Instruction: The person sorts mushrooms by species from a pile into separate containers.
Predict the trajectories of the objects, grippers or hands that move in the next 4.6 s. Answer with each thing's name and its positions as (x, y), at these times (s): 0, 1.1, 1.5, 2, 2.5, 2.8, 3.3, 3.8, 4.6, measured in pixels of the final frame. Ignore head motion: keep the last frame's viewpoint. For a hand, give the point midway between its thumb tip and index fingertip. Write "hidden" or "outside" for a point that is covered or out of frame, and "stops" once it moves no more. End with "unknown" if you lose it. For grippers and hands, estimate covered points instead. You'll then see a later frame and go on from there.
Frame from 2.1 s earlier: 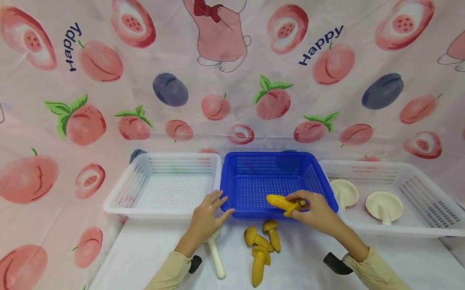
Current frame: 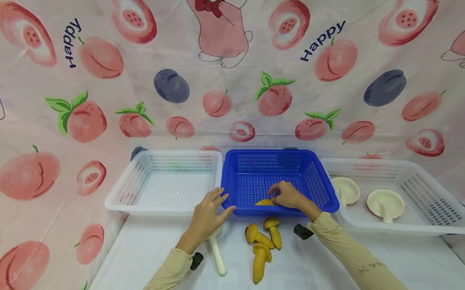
yellow mushroom: (260, 262) (260, 262) (260, 262) (261, 261) (258, 258) (255, 254) (253, 247) (249, 231) (246, 199)
left hand: (232, 202) (241, 229) (253, 252) (265, 263) (262, 261) (259, 257) (255, 248) (251, 232) (247, 200)
right hand: (271, 198) (321, 194) (328, 196) stops

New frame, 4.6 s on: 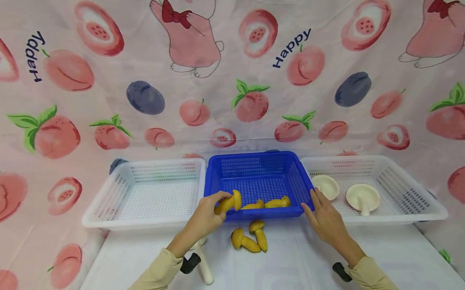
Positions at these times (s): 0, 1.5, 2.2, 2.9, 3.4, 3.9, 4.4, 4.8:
left hand: (230, 205) (234, 197) (234, 200) (234, 198) (233, 201) (233, 211) (232, 225) (236, 232)

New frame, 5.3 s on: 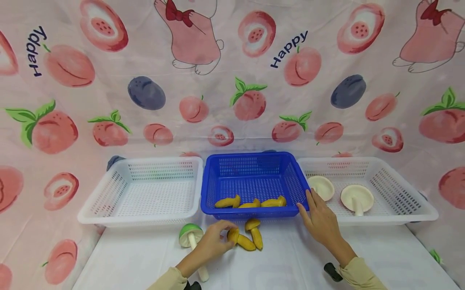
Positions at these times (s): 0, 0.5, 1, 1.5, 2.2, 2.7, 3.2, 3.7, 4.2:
yellow mushroom: (241, 239) (241, 239) (240, 239) (243, 234) (246, 222) (242, 209) (236, 195) (232, 186) (232, 184)
left hand: (237, 235) (241, 238) (240, 238) (242, 233) (245, 222) (240, 209) (235, 195) (232, 186) (232, 184)

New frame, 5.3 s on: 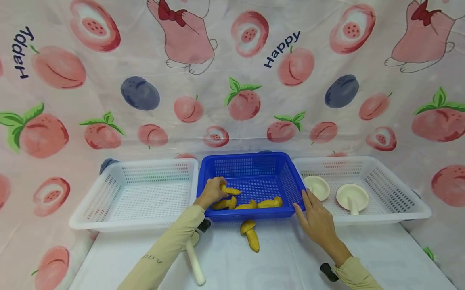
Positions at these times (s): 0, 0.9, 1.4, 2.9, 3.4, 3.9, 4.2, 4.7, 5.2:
yellow mushroom: (251, 234) (251, 234) (251, 234) (251, 235) (251, 235) (251, 240) (251, 244) (254, 248) (259, 246)
left hand: (229, 189) (228, 189) (234, 194) (256, 228) (254, 232) (250, 234) (252, 239) (254, 243) (258, 241)

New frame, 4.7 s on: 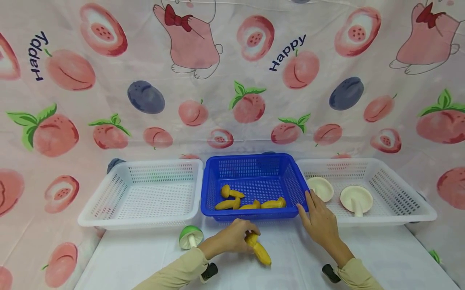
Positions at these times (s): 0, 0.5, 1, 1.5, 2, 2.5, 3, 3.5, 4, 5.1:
yellow mushroom: (258, 248) (263, 245) (261, 225) (259, 212) (258, 200) (259, 190) (257, 188) (255, 190) (256, 193) (255, 195)
left hand: (258, 243) (262, 241) (259, 222) (259, 209) (257, 197) (256, 187) (255, 185) (253, 189) (254, 192) (256, 194)

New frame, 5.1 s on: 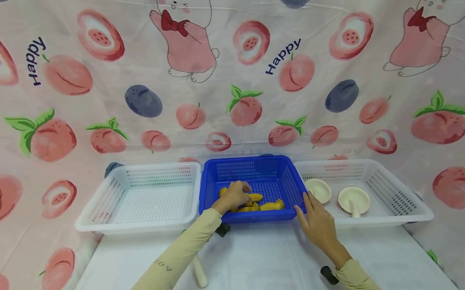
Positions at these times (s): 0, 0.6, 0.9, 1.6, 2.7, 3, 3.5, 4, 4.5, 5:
green-capped mushroom with white stem: (195, 260) (195, 260) (195, 260) (195, 260) (195, 260) (180, 253) (170, 258) (175, 251) (173, 240) (162, 221)
left hand: (253, 196) (253, 207) (252, 209) (245, 232) (214, 255) (197, 261) (180, 266) (179, 266) (177, 254) (167, 231)

